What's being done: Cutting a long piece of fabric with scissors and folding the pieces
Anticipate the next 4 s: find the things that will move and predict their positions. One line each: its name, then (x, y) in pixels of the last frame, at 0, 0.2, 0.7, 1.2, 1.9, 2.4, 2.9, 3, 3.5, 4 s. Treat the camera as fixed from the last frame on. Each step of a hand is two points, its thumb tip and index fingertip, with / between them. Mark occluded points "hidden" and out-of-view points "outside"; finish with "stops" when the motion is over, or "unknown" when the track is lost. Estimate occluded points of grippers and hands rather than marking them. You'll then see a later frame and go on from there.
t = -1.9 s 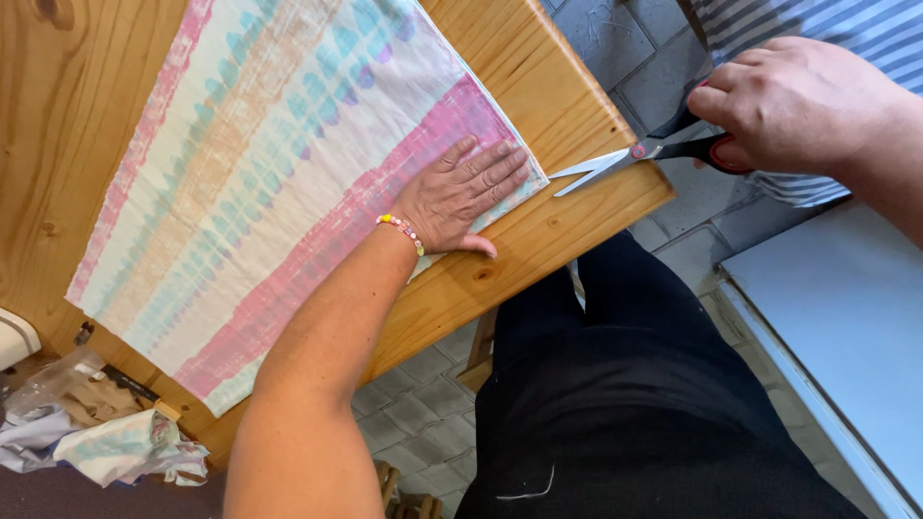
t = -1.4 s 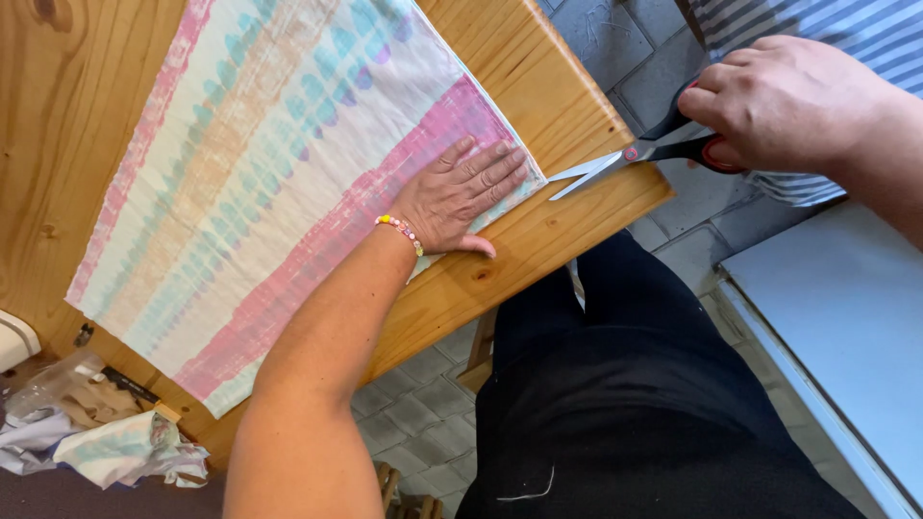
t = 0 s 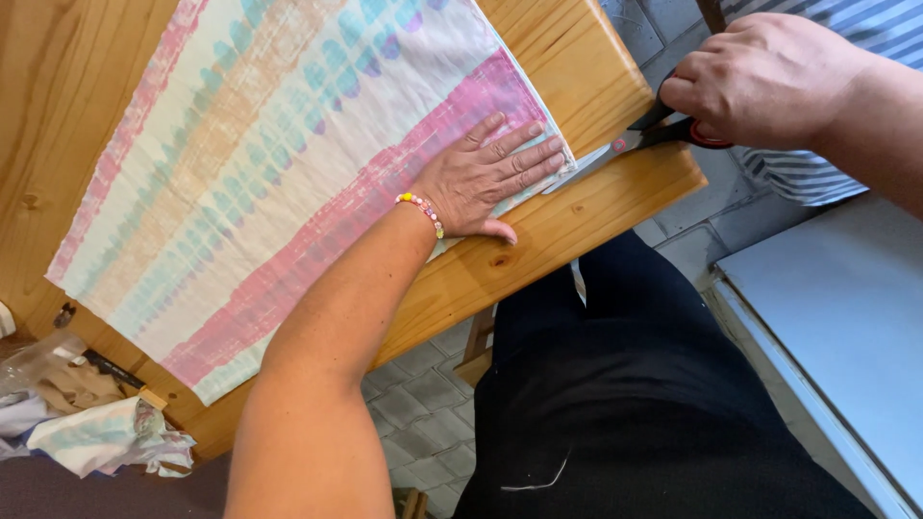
black and red handled scissors: (625, 143) (621, 149) (620, 149) (611, 148) (607, 150) (591, 163) (577, 172) (577, 172) (569, 183) (571, 179)
left hand: (521, 250)/(559, 161) (519, 250)/(559, 161) (517, 253)/(557, 162) (518, 252)/(557, 161) (517, 252)/(558, 160) (519, 257)/(559, 162) (516, 259)/(557, 162) (516, 259)/(558, 162) (513, 266)/(557, 160) (511, 272)/(556, 162)
right hand: (697, 124)/(696, 100) (694, 138)/(690, 103) (699, 147)/(696, 111) (681, 146)/(674, 106) (678, 138)/(676, 113) (660, 161)/(656, 127) (641, 171)/(633, 135) (640, 171)/(635, 138) (632, 177)/(623, 148) (635, 173)/(634, 147)

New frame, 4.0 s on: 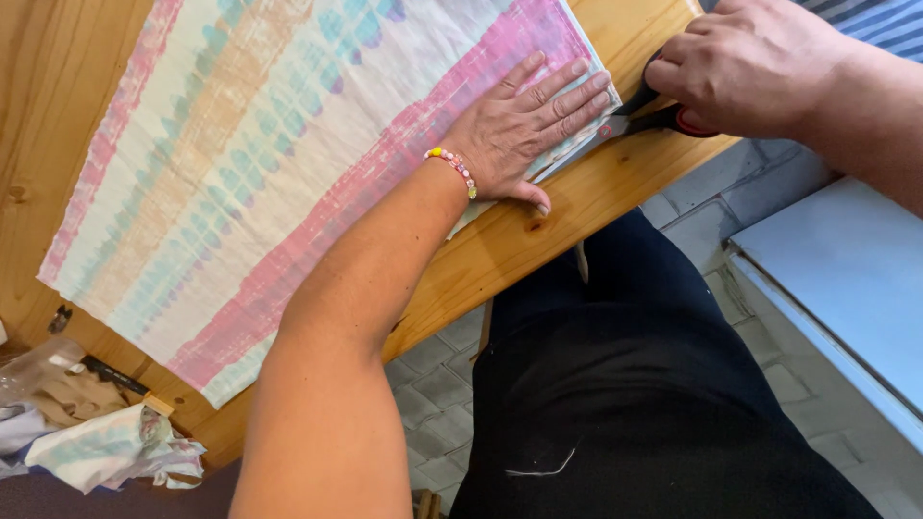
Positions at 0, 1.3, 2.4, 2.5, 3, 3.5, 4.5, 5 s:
black and red handled scissors: (614, 127) (603, 134) (568, 155) stops
large pastel tie-dye striped fabric: (314, 125) (289, 159) (288, 160) (290, 161) (287, 165) (284, 172) stops
left hand: (560, 227)/(606, 101) (501, 252)/(544, 141) (500, 249)/(543, 141) (501, 252)/(543, 143) (487, 226)/(480, 177) (486, 209)/(475, 200) (417, 153)/(412, 144) (479, 250)/(511, 160)
right hand: (687, 114)/(688, 83) (679, 127)/(658, 92) (639, 153)/(626, 114) (633, 147)/(628, 117) (628, 143)/(620, 113) (631, 148)/(619, 112) (628, 144)/(616, 111) (640, 152)/(624, 113)

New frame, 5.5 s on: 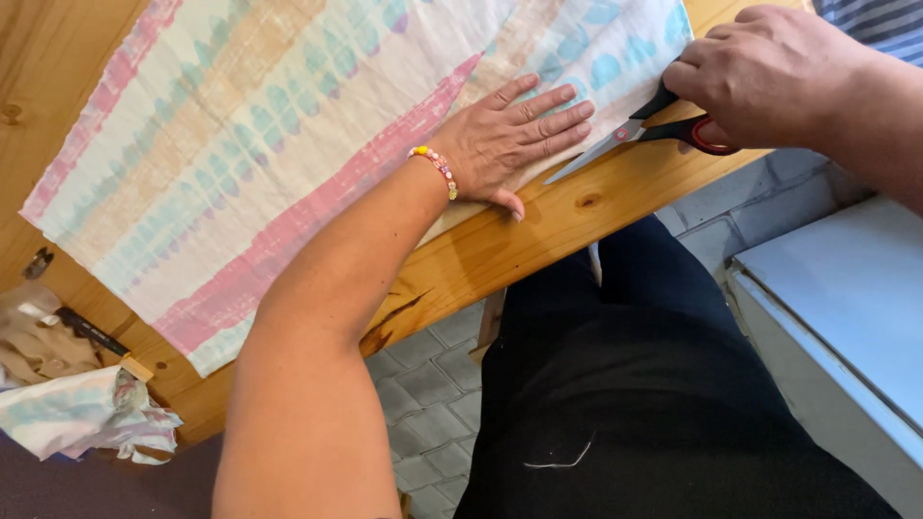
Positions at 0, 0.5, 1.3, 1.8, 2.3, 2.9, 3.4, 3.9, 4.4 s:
black and red handled scissors: (629, 131) (625, 135) (601, 152) (605, 146) (596, 156) (598, 153) (588, 161) (590, 161) (575, 166)
large pastel tie-dye striped fabric: (339, 115) (339, 114) (339, 119) (331, 123) (314, 131) stops
left hand: (522, 225)/(587, 128) (522, 227)/(586, 128) (518, 227)/(587, 127) (520, 240)/(585, 128) (473, 257)/(541, 157) stops
right hand: (706, 129)/(706, 87) (701, 123)/(707, 95) (673, 157)/(667, 114) (671, 140)/(675, 114) (666, 151)/(669, 125) (659, 158)/(660, 127) (649, 170)/(649, 130) (652, 163)/(657, 135) (638, 179)/(632, 133)

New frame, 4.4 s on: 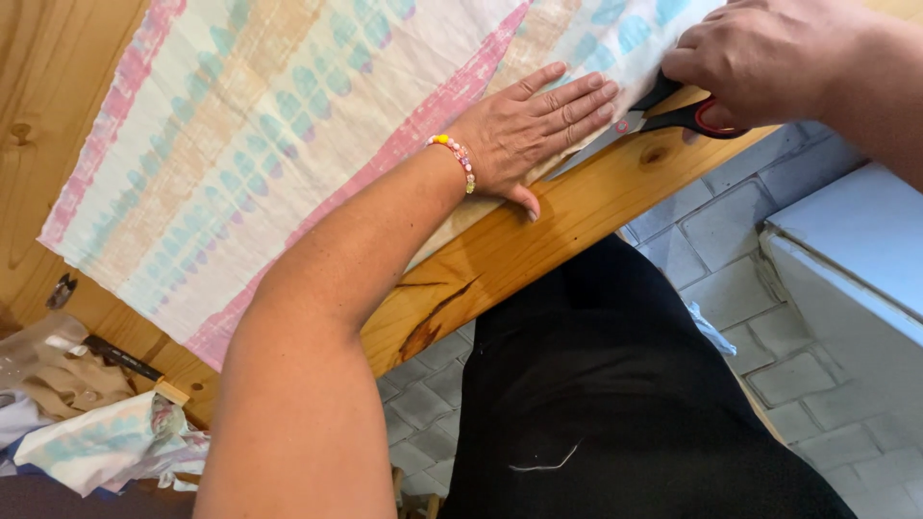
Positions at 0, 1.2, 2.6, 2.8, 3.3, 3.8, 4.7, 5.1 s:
black and red handled scissors: (630, 124) (636, 125) (616, 135) (613, 138) (615, 137) (612, 137) (597, 146) (587, 151)
large pastel tie-dye striped fabric: (358, 110) (351, 106) (351, 107) (352, 106) (351, 106) (349, 109) (341, 122) (340, 124)
left hand: (541, 230)/(609, 110) (518, 203)/(623, 94) (535, 160)/(633, 93) (511, 192)/(634, 92) (502, 195)/(635, 91) (469, 218)/(580, 119) stops
right hand: (705, 128)/(695, 78) (717, 124)/(705, 86) (692, 138)/(680, 91) (686, 137)/(678, 93) (686, 127)/(686, 103) (685, 136)/(680, 91) (667, 142)/(663, 105) (655, 148)/(653, 113)

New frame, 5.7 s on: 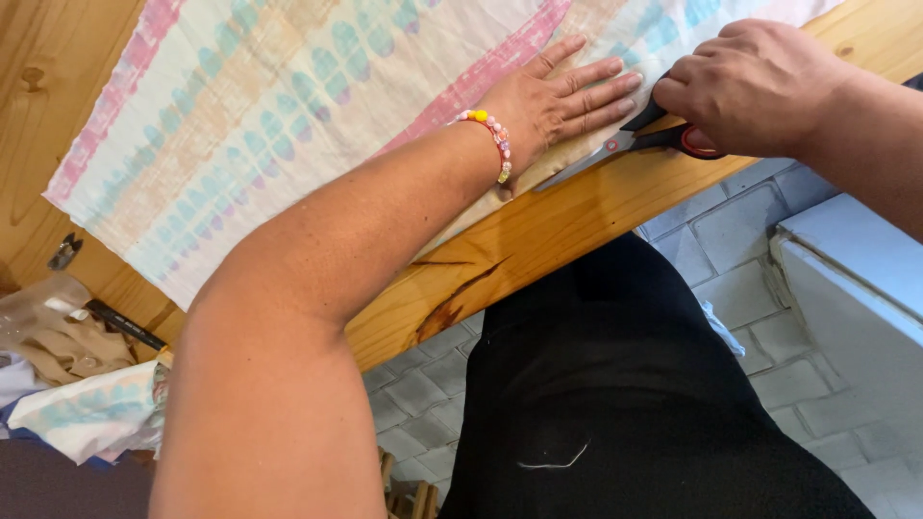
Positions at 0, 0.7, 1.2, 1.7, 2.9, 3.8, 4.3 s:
black and red handled scissors: (620, 143) (611, 148) (606, 154) (603, 148) (572, 167) (557, 174) (558, 177)
large pastel tie-dye striped fabric: (378, 92) (375, 98) (372, 106) (358, 117) (351, 118) (347, 118) (339, 120)
left hand: (502, 189)/(633, 105) (500, 204)/(633, 103) (464, 222)/(564, 135) (465, 224)/(570, 143) (460, 224)/(570, 143) (462, 226)/(566, 140) (453, 234)/(557, 138)
right hand: (692, 131)/(689, 102) (678, 134)/(683, 111) (682, 144)/(680, 113) (659, 159)/(668, 112) (639, 169)/(630, 129) (618, 163)/(608, 135) (622, 175)/(613, 141)

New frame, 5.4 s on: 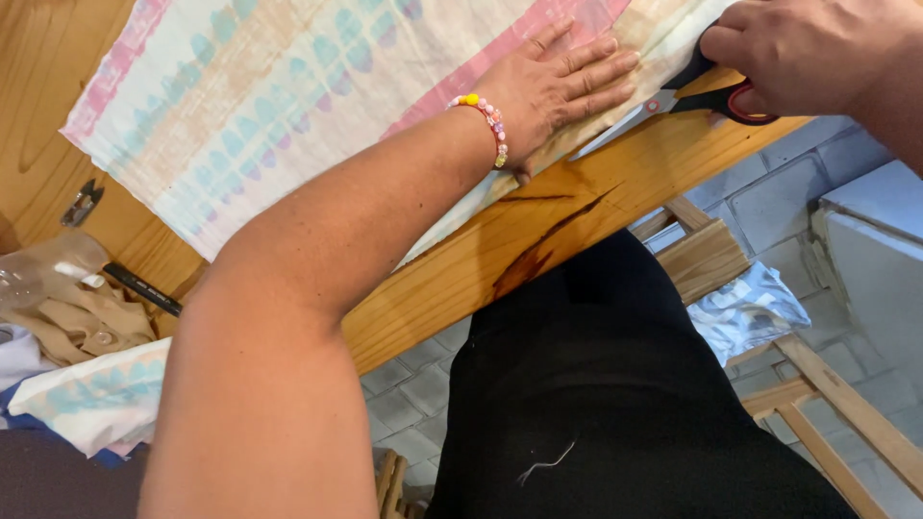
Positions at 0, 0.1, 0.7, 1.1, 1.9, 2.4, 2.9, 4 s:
black and red handled scissors: (660, 102) (662, 103) (649, 113) (641, 119) (626, 125) (621, 126) (616, 124) (602, 132)
large pastel tie-dye striped fabric: (401, 69) (401, 69) (399, 71) (399, 73) (397, 79) (380, 110) (370, 104) (363, 106)
left hand: (525, 190)/(629, 88) (525, 189)/(632, 85) (517, 183)/(632, 85) (519, 192)/(631, 86) (513, 187)/(633, 83) (503, 199)/(594, 111) (486, 186)/(585, 121) (485, 189)/(587, 118)
right hand: (741, 105)/(740, 54) (740, 104)/(746, 62) (728, 105)/(730, 70) (722, 114)/(721, 73) (691, 110)/(695, 79) (698, 112)/(699, 77) (677, 130)/(686, 77) (671, 120)/(667, 89)

